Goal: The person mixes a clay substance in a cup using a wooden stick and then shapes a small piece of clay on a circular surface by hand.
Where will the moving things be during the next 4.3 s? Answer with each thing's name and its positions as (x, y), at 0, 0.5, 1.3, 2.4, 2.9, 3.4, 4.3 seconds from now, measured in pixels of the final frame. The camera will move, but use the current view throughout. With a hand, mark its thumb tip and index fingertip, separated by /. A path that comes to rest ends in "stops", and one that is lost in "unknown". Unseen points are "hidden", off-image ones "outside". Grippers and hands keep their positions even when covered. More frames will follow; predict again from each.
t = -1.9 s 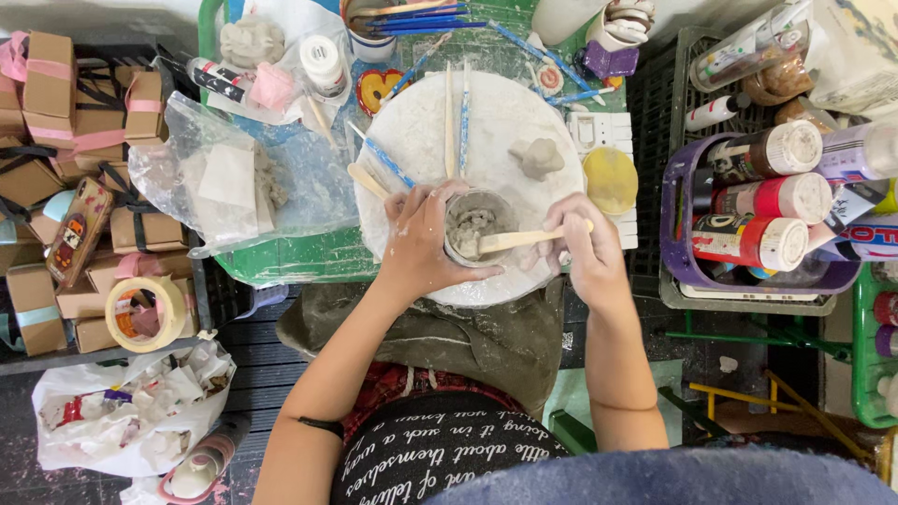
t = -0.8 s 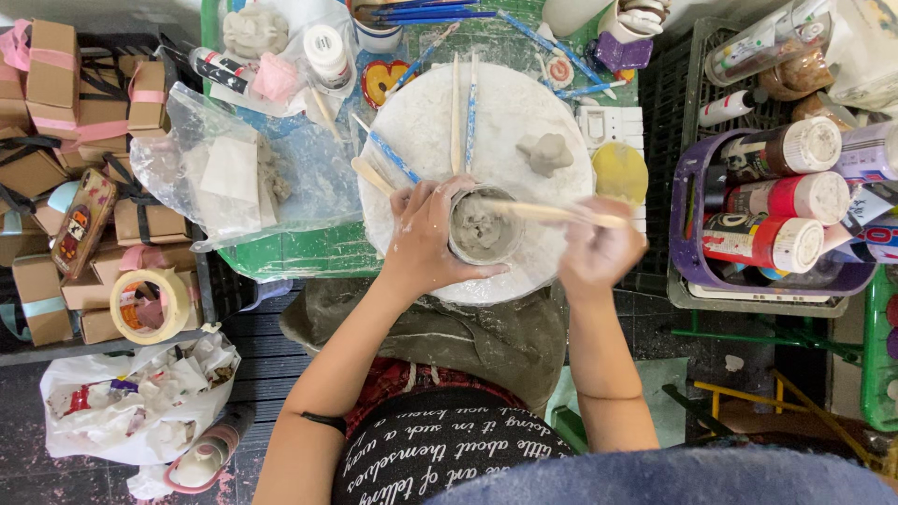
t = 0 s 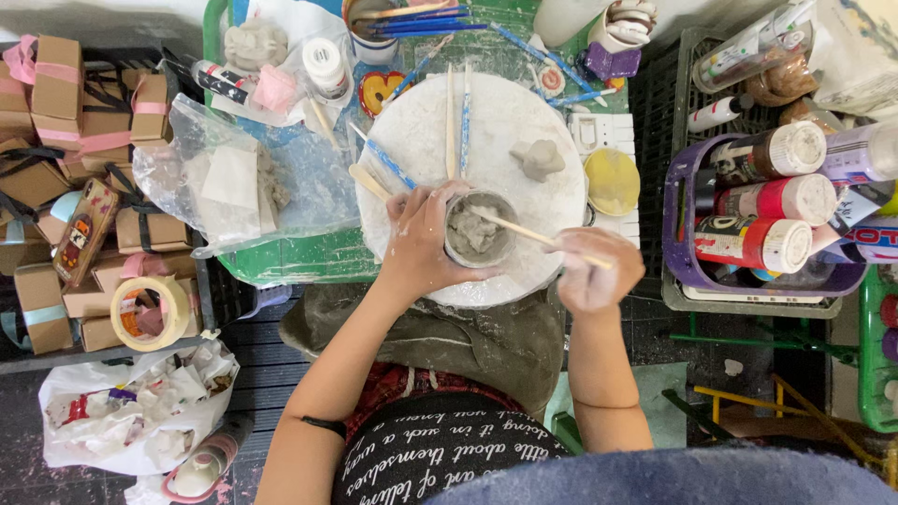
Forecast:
wooden stirring stick: (540, 237) (526, 250) (533, 231) (509, 219) (516, 218) (499, 228) (505, 231)
right hand: (561, 242)/(560, 237) (535, 246)/(538, 240) (541, 223)/(543, 222) (517, 215)/(520, 214) (522, 212)/(527, 214) (512, 220)/(508, 218) (519, 216)/(516, 217)

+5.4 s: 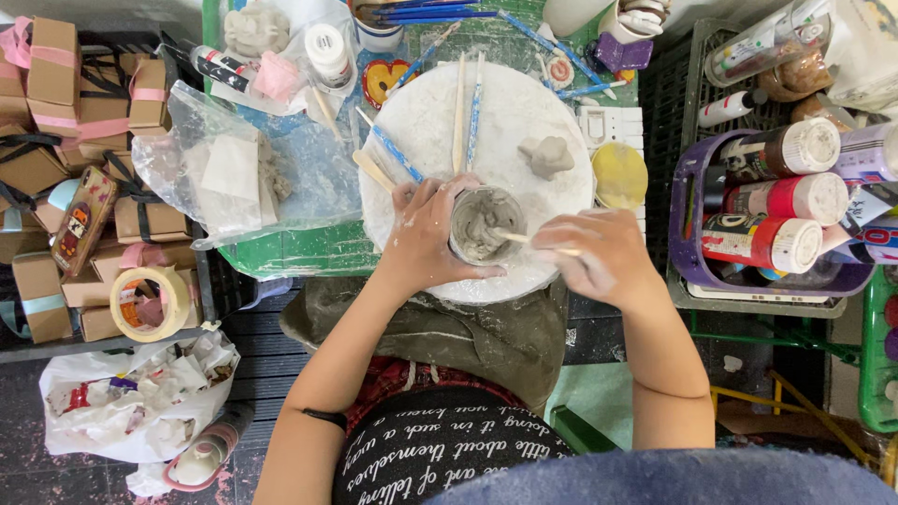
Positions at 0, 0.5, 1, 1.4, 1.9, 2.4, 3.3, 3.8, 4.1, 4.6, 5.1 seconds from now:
small cup of gray clay slip: (485, 224) (487, 223) (495, 229) (498, 229) (496, 226) (492, 227) (318, 231) stops
wooden stirring stick: (535, 241) (538, 225) (534, 283) (552, 241) (549, 248) (566, 239) (379, 233) (369, 223) stops
left hand: (500, 280)/(472, 185) (502, 274)/(472, 185) (498, 268)/(476, 196) (508, 257)/(477, 208) (508, 255)/(474, 198) (502, 258)/(479, 196) (371, 262)/(282, 207) (363, 254)/(282, 217) stops
right hand: (541, 250)/(540, 242) (546, 212)/(554, 215) (565, 269)/(552, 294) (596, 240)/(562, 240) (608, 234)/(577, 250) (628, 227)/(597, 241) (593, 202)/(604, 192) (571, 167)/(576, 160) (583, 160)/(594, 150) (572, 165)/(584, 162) (575, 166)/(584, 160)

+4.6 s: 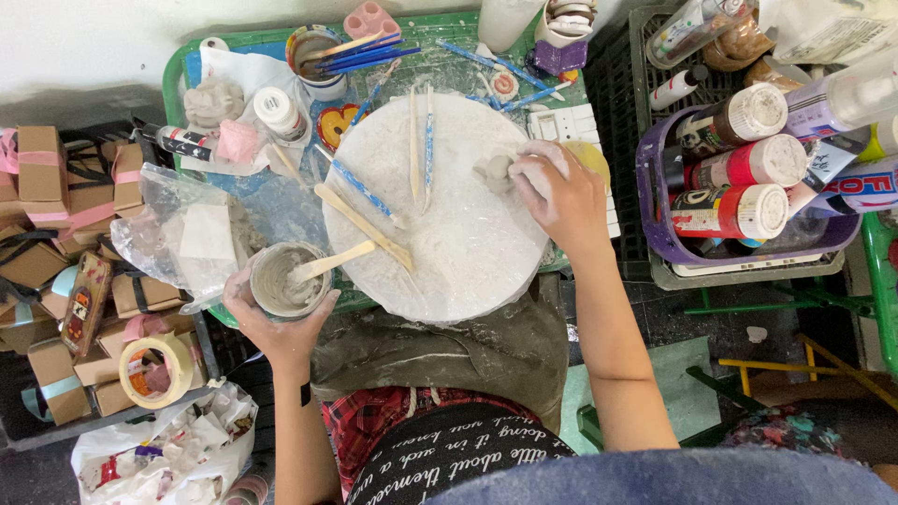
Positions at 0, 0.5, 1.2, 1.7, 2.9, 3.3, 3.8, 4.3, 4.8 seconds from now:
small cup of gray clay slip: (289, 281) (287, 280) (287, 281) (282, 277) (282, 239) stops
wooden stirring stick: (331, 261) (330, 260) (328, 261) (317, 252) (312, 199) stops
left hand: (334, 289)/(251, 270) (333, 289)/(247, 270) (332, 290)/(246, 271) (330, 281)/(245, 271) (303, 287)/(244, 275) (473, 233)/(457, 189) (490, 210)/(480, 161) stops
right hand: (515, 172)/(524, 168) (518, 172)/(523, 166) (526, 169)/(534, 160) (543, 178)/(548, 179) (511, 227)/(514, 220) (526, 190)/(534, 177) (509, 180)/(517, 169) (506, 177)/(515, 172) (544, 167)/(549, 165)

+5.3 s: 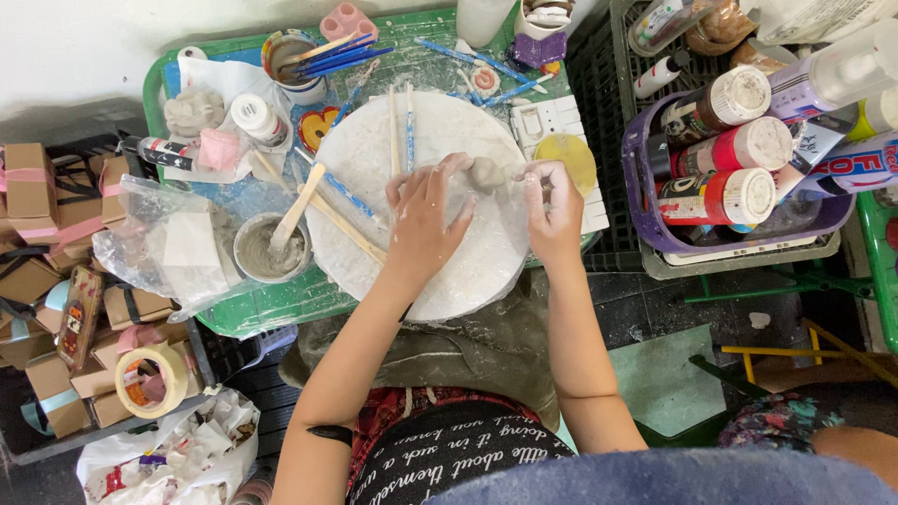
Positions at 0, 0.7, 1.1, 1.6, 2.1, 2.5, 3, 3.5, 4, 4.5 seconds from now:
left hand: (470, 202)/(461, 158) (453, 191)/(448, 177) (469, 178)/(467, 169) (450, 170)/(446, 166) (474, 215)/(472, 165) (476, 214)/(478, 165) (477, 214)/(480, 167) (427, 227)/(418, 186) (290, 282)/(273, 266) (315, 272)/(308, 257)
right hand: (533, 176)/(529, 178) (528, 183)/(525, 198) (523, 186)/(520, 194) (524, 188)/(522, 183) (506, 179)/(510, 163) (500, 175)/(505, 164) (519, 171)/(516, 160) (527, 206)/(525, 200) (320, 260)/(309, 237) (365, 201)/(358, 191)

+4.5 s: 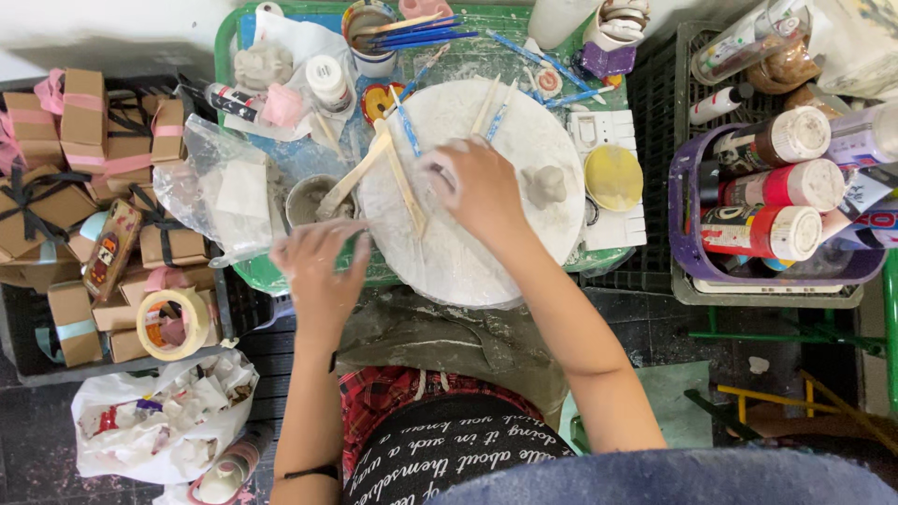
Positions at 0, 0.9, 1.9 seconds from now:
left hand: (365, 242)/(362, 226) (387, 225)/(379, 199) (412, 210)/(410, 199)
right hand: (427, 182)/(422, 170) (433, 201)/(431, 186) (459, 228)/(463, 215)

